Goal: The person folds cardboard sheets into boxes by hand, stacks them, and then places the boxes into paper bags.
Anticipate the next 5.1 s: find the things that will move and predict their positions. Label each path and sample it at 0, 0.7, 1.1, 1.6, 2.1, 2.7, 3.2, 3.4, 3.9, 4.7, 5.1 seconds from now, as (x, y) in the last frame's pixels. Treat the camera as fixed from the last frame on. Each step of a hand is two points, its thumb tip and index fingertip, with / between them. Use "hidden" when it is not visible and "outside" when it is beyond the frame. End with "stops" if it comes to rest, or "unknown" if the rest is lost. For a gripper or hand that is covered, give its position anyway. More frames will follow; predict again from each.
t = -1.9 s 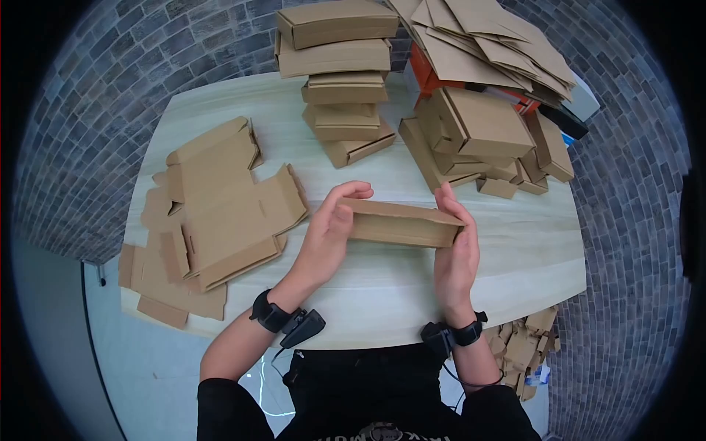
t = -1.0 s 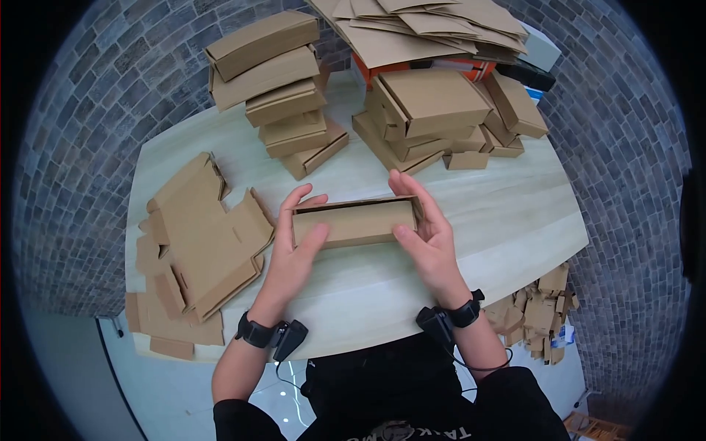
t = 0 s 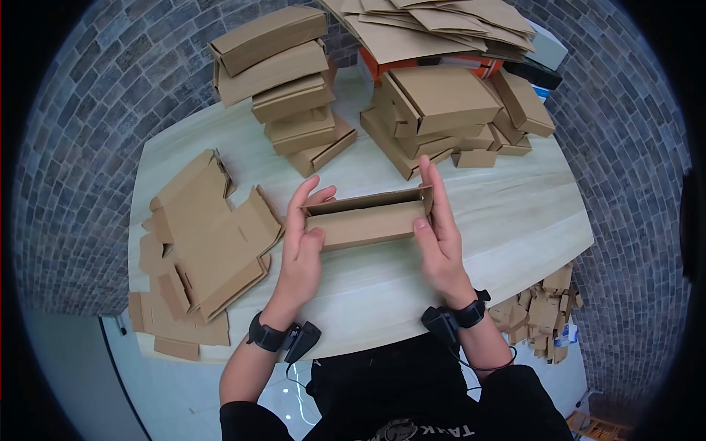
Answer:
brown cardboard box: (367, 219) (371, 218) (367, 218) outside (259, 16) stops
brown foldable cardboard box: (214, 243) (214, 243) (214, 243) (214, 243) (214, 243) (198, 255) (202, 261) (215, 271) (260, 278) (362, 309) (359, 293)
left hand: (316, 235)/(315, 178) (349, 242)/(326, 190) (343, 251)/(350, 214) (203, 12)/outside (126, 109)/(129, 95) (181, 283)/(166, 284) (160, 299)/(153, 277) (180, 310)/(171, 294) (227, 299)/(211, 295) (296, 316)/(290, 280) (277, 302)/(288, 273)
right hand: (421, 219)/(431, 164) (429, 207)/(416, 189) (429, 205)/(412, 190) (455, 254)/(452, 238) (456, 254)/(451, 244) (310, 250)/(303, 243) (283, 230)/(282, 212) (289, 232)/(284, 212) (320, 263)/(304, 238) (409, 266)/(380, 244) (427, 250)/(380, 228)

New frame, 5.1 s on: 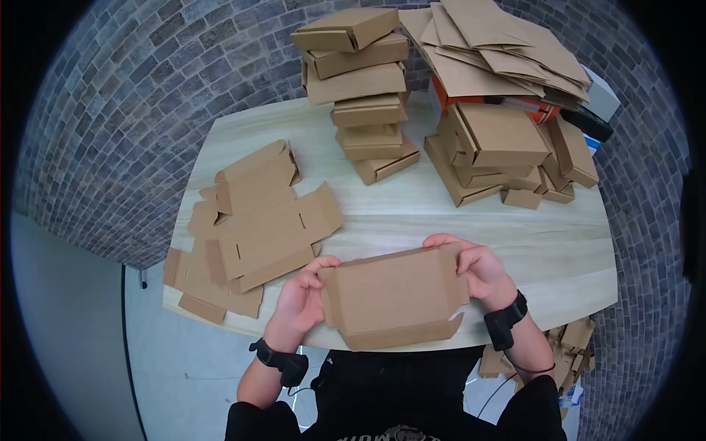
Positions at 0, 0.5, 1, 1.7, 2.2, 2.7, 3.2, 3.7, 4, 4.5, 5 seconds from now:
brown foldable cardboard box: (394, 295) (408, 284) (404, 275) (407, 248) (424, 236) (425, 235) (426, 237) (420, 235) (416, 240) (385, 109) (350, 6)
left hand: (318, 287)/(335, 264) (365, 252)/(362, 229) (357, 255)/(354, 223) (370, 203)/(386, 213) (393, 242)/(387, 191) (383, 220)/(369, 182) (391, 228)/(376, 184) (390, 237)/(383, 208) (393, 257)/(387, 220) (360, 120)/(383, 53) (302, 4)/outside
right hand: (462, 271)/(426, 242) (461, 262)/(442, 230) (460, 260)/(438, 230) (449, 299)/(448, 211) (462, 233)/(453, 214) (465, 230)/(477, 192) (473, 229)/(468, 195) (470, 228)/(460, 224) (472, 240)/(464, 232) (515, 211)/(501, 211) (490, 216)/(479, 216)

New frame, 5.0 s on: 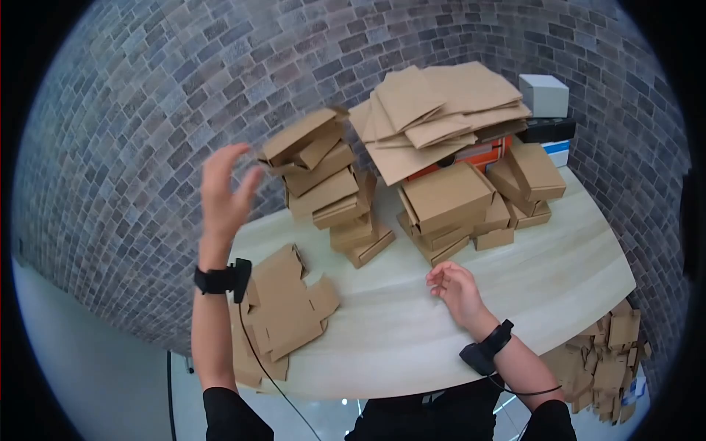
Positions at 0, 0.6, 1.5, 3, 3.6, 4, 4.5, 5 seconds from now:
brown foldable cardboard box: (301, 135) (301, 135) (292, 136) (253, 132) (335, 187) (355, 190) (360, 193) (362, 196)
left hand: (254, 169)/(247, 146) (223, 296)/(227, 299) (267, 159)/(252, 140) (242, 174)/(202, 133) (307, 217)/(268, 164) (329, 210)/(292, 169) (324, 205)/(307, 173) (330, 210)/(295, 190)
right hand: (447, 269)/(437, 272) (419, 289)/(414, 291) (311, 102)/(332, 104) (288, 55)/(291, 67) (370, 193)/(391, 121) (389, 194)/(408, 121) (390, 188)/(398, 160) (387, 188)/(399, 143)

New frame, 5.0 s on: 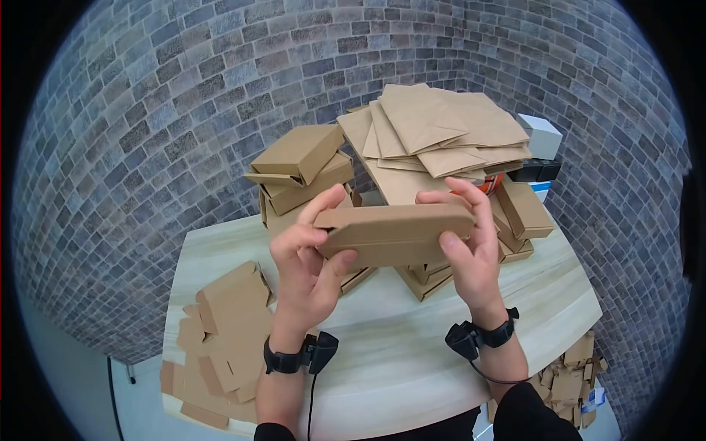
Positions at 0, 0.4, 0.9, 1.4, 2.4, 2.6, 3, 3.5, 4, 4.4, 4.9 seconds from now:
brown foldable cardboard box: (395, 234) (383, 248) (394, 289) (370, 343) (369, 352) (375, 356) (376, 361) (380, 363) (377, 362) (377, 364) (208, 259)
left hand: (354, 250)/(321, 221) (333, 249)/(317, 259) (357, 254)/(349, 246) (331, 326)/(334, 324) (336, 352)/(328, 340) (347, 357)/(333, 342) (342, 355)/(325, 330) (349, 361)/(346, 342) (348, 359)/(352, 348) (360, 377)/(357, 357) (188, 284)/(187, 263)
right hand: (439, 233)/(452, 178) (436, 251)/(425, 195) (421, 252)/(411, 237) (391, 317)/(383, 310) (402, 362)/(418, 345) (382, 369)/(419, 333) (401, 362)/(418, 335) (415, 363)/(415, 349) (421, 365)/(411, 354) (421, 367)/(409, 355) (471, 342)/(491, 295)

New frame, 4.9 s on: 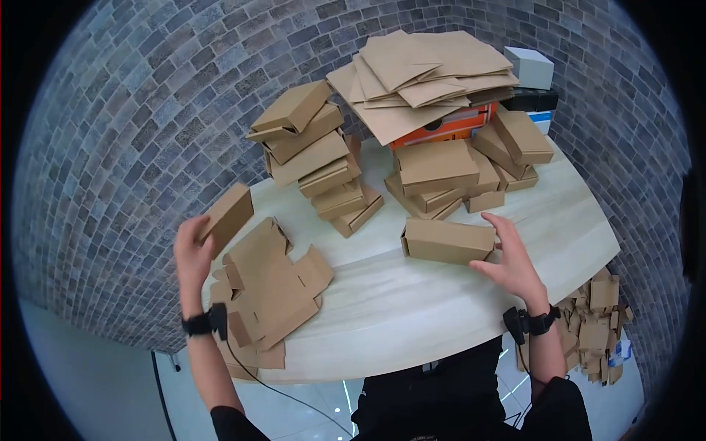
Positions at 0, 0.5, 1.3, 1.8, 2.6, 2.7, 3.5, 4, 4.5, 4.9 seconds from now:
brown foldable cardboard box: (226, 217) (286, 196) stops
brown cardboard box: (449, 241) (453, 244) (432, 280) (435, 282) (472, 208) (474, 169) (452, 155) stops
left hand: (209, 239)/(206, 221) (303, 234)/(304, 218) (408, 298)/(399, 262) (414, 297)/(402, 264) (409, 278)/(371, 220) (379, 287)/(352, 235) (223, 321)/(227, 316) (234, 321)/(233, 328) (241, 314)/(242, 321) (256, 314)/(259, 315)
right hand: (474, 264)/(487, 213) (476, 262)/(481, 233) (453, 298)/(471, 260) (443, 300)/(465, 266) (497, 200)/(503, 174) (498, 150)/(500, 134) (503, 138)/(511, 119) (321, 257)/(326, 259) (290, 275)/(309, 276) (307, 274)/(307, 262)

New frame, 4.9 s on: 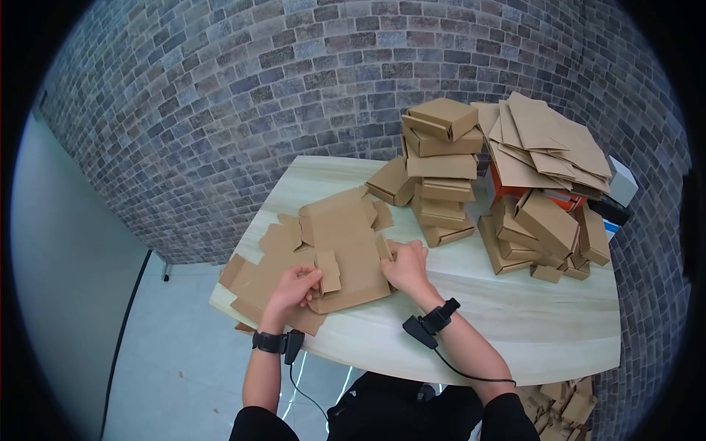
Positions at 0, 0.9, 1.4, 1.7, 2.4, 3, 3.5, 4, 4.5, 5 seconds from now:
brown foldable cardboard box: (346, 254) (409, 286) (439, 314) (445, 323) (447, 295) (467, 275) stops
left hand: (321, 272)/(318, 275) (364, 322)/(366, 274) (389, 295)/(405, 269) (411, 282)/(423, 271) (423, 255)/(436, 265) (418, 246)/(440, 246) (448, 277)/(439, 247) (442, 268)/(434, 241) stops
right hand: (388, 260)/(390, 250) (449, 308)/(449, 267) (497, 301)/(477, 271) (476, 297)/(470, 279) (500, 288)/(488, 257) (498, 292)/(498, 257) (493, 285)/(498, 260) (496, 283)/(505, 254) (499, 277)/(502, 253) (499, 275)/(502, 252)

